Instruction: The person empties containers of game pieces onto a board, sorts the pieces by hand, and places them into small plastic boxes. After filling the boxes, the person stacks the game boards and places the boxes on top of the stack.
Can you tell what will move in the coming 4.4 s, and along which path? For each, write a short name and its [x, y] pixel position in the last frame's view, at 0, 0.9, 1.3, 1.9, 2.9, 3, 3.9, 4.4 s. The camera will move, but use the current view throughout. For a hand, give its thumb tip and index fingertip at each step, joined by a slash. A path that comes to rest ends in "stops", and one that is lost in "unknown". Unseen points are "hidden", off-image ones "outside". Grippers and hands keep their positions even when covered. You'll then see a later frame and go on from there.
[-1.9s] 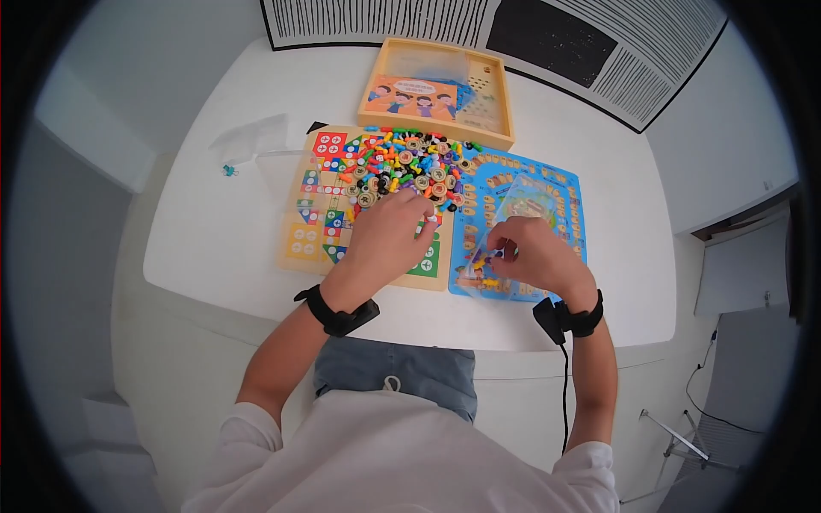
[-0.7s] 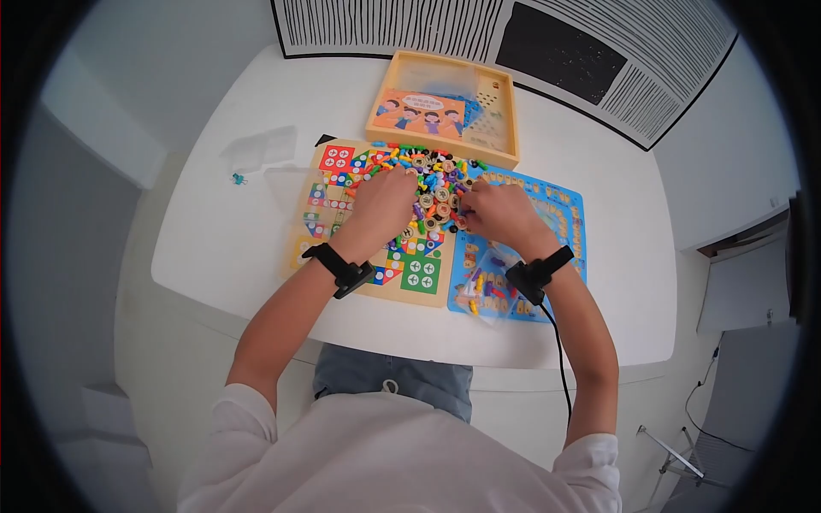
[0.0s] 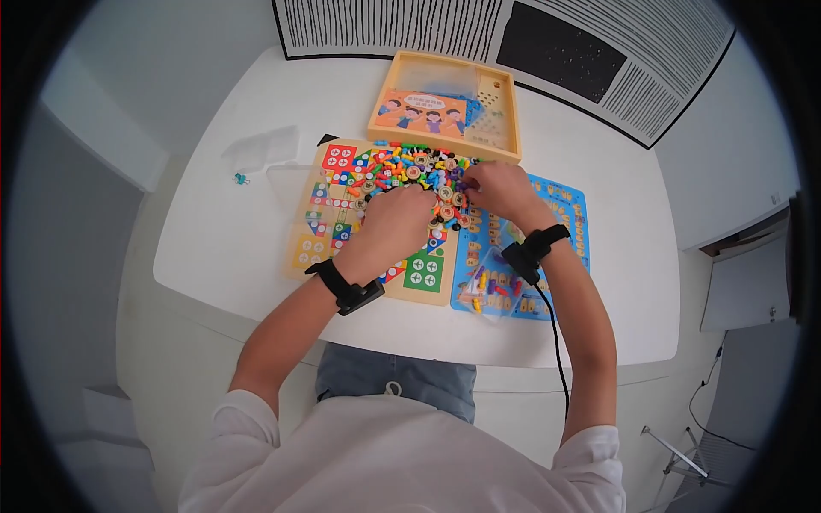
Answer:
purple game peg: [464, 185] [502, 271] [512, 260] [511, 248] stops
wooden disc with green airplane: hidden hidden hidden hidden [462, 205] [462, 205] [474, 220] [446, 266]
left hand: [424, 218]/[424, 209] [430, 215]/[432, 216] [461, 240]/[450, 236] [489, 272]/[480, 267] [432, 205]/[429, 192] [426, 206]/[430, 192] [409, 210]/[410, 193] [434, 200]/[424, 193]
right hand: [472, 192]/[470, 186] [506, 279]/[512, 277] [515, 270]/[522, 269] [524, 258]/[528, 246] [477, 224]/[482, 209] [480, 225]/[486, 211] [475, 231]/[484, 222] [452, 274]/[458, 263]

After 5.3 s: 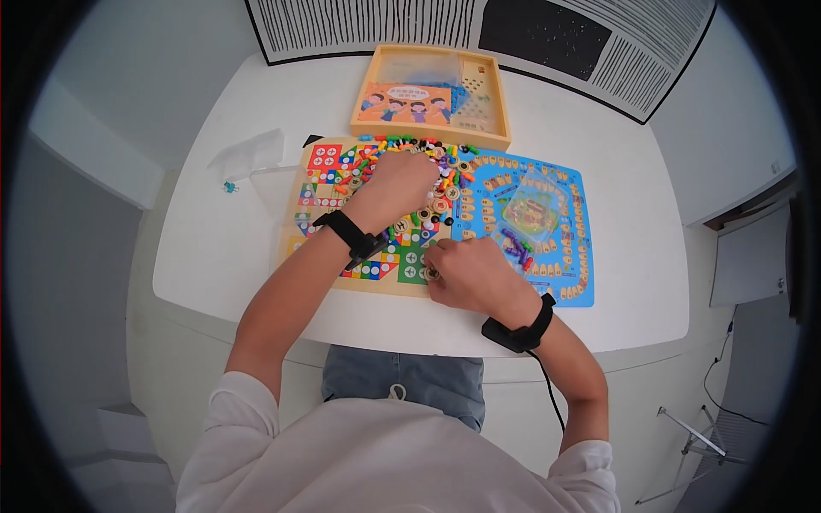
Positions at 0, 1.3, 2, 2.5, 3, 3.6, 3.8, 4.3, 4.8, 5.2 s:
wooden disc with red airplane: hidden hidden [418, 205] [418, 205] [418, 205] [425, 205] [427, 205] [433, 204] [406, 265] [404, 266]
wooden disc with green airplane: hidden hidden [402, 228] [402, 228] [402, 228] [396, 237] [393, 241] [387, 250] [367, 252] [368, 257]
left hand: [415, 195]/[416, 183] [406, 192]/[411, 185] [367, 272]/[373, 259] [370, 273]/[375, 261] [381, 286]/[388, 270] [398, 234]/[397, 223] [397, 234]/[393, 220] [388, 259]/[379, 243] [371, 262]/[360, 243] [368, 267]/[362, 251]
right hand: [441, 278]/[440, 264] [439, 282]/[442, 269] [435, 277]/[434, 268] [427, 280]/[432, 272] [440, 234]/[442, 215] [442, 211]/[442, 200] [437, 215]/[439, 202] [439, 210]/[438, 199] [412, 271]/[408, 253] [428, 214]/[432, 212]

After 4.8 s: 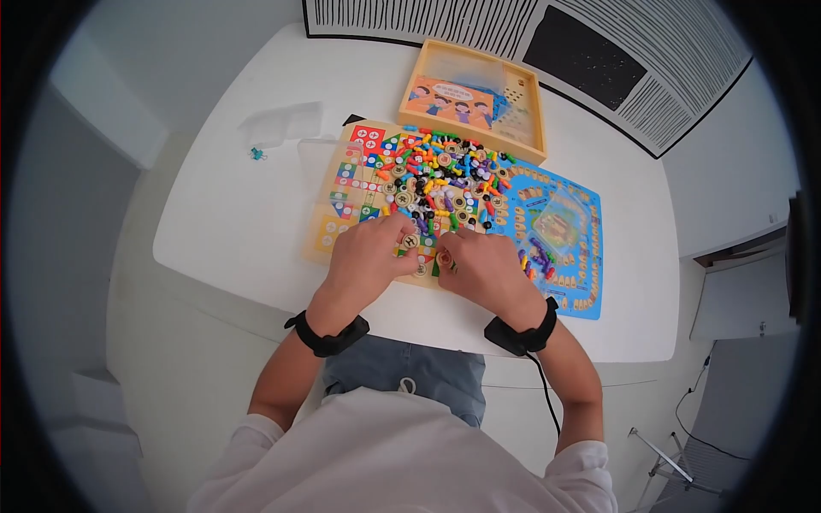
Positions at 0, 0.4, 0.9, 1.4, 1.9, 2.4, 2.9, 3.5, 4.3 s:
left hand: [414, 252]/[404, 232] [407, 257]/[403, 239] [405, 257]/[402, 243] [407, 255]/[404, 234] [409, 217]/[423, 233] [411, 219]/[423, 239] [401, 256]/[396, 239] stops
right hand: [450, 266]/[447, 248] [473, 213]/[476, 212] [466, 214]/[468, 210] [461, 225]/[463, 215] [423, 237]/[431, 228] [436, 235]/[440, 225] [463, 193]/[464, 188] [463, 205]/[465, 197] [442, 207]/[440, 200]

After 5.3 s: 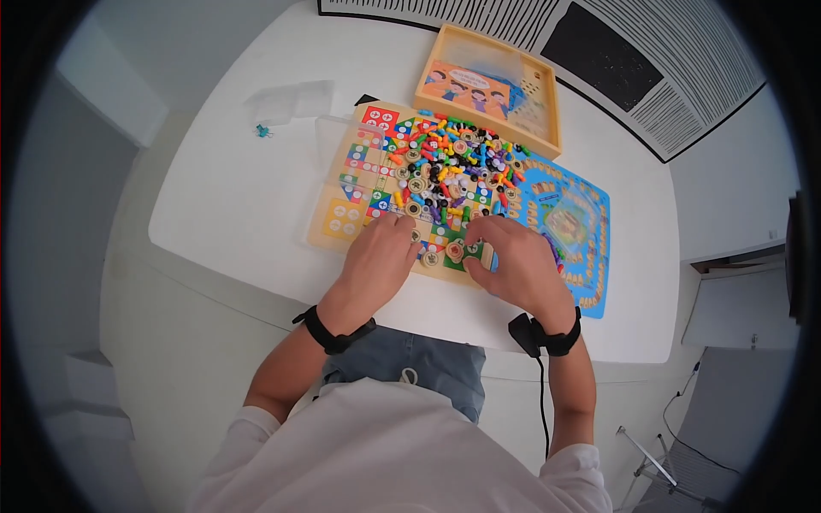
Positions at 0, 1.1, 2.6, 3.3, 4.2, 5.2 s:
wooden disc with green airplane: [471, 263] [471, 254] [459, 257] [460, 255] [458, 256] [451, 254]
wooden disc with green airplane: [430, 259] [430, 259] hidden hidden hidden [342, 184]
wooden disc with green airplane: [416, 240] [417, 255] hidden hidden hidden [331, 188]
left hand: [415, 246]/[410, 228] [412, 263]/[415, 243] [412, 266]/[434, 255] [334, 207]/[344, 194] [331, 197]/[345, 189] [345, 195]/[329, 161]
right hand: [474, 258]/[477, 240] [472, 266]/[467, 242] [465, 260]/[465, 251] [467, 256]/[468, 250] [464, 258]/[466, 253] [456, 262]/[455, 247]

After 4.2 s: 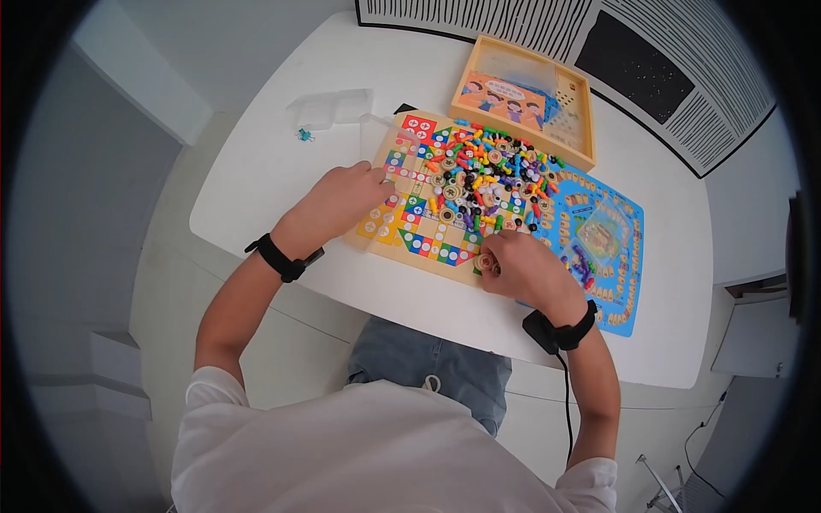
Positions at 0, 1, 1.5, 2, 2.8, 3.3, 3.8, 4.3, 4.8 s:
wooden disc with green airplane: [489, 264] [480, 262] [477, 257] [451, 230] [402, 230] [375, 231] stops
wooden disc with red airplane: [482, 263] [476, 258] hidden hidden hidden hidden [374, 216] stops
left hand: [368, 200]/[381, 193] [381, 198]/[367, 166] [370, 185]/[359, 164] [368, 173]/[355, 172] [350, 205]/[361, 202] stops
right hand: [493, 266]/[496, 260] [485, 269]/[485, 254] [483, 261]/[485, 256] [456, 234]/[460, 224] [396, 220]/[396, 213] [383, 213]/[400, 212] [378, 206]/[392, 223] [380, 198]/[394, 218] [460, 202]/[459, 190]

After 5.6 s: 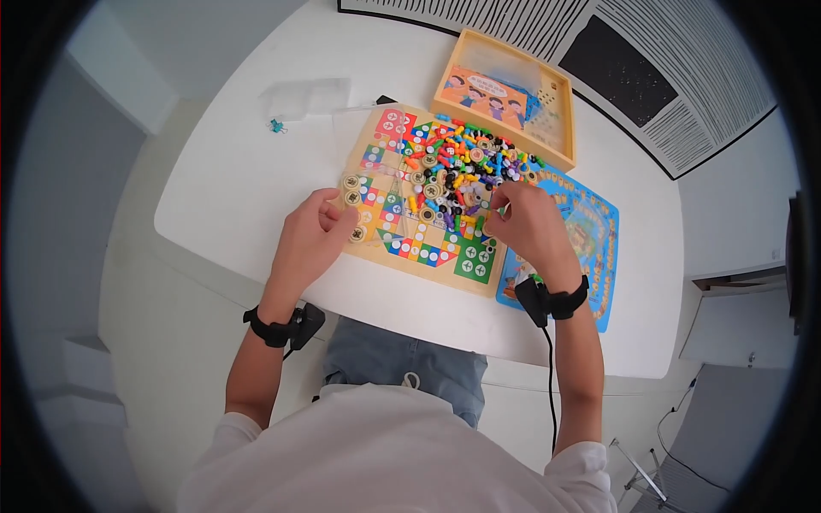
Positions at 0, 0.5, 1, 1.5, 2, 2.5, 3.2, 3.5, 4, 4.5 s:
wooden disc with dark airplane: [432, 190] hidden hidden hidden [441, 169] [349, 179] [355, 191] [361, 195] [358, 196] [370, 192]
wooden disc with red airplane: [476, 155] [476, 155] [476, 155] [476, 155] [474, 152] [475, 155] [490, 164] [495, 181] [503, 182] [438, 228]
left hand: [353, 214]/[335, 196] [433, 197]/[433, 175] [435, 198]/[436, 180] [440, 185]/[444, 171] [439, 179]/[439, 157] [350, 190]/[344, 175] [354, 202]/[351, 186] [357, 207]/[356, 193] [353, 206]/[354, 190] [428, 242]/[431, 212]
right hand: [501, 217]/[502, 209] [496, 221]/[501, 209] [474, 206]/[476, 201] [507, 179]/[511, 170] [486, 161]/[483, 158] [482, 160]/[482, 156] [491, 164]/[489, 158] [496, 185]/[493, 181] [500, 185]/[501, 177] [451, 225]/[450, 204]

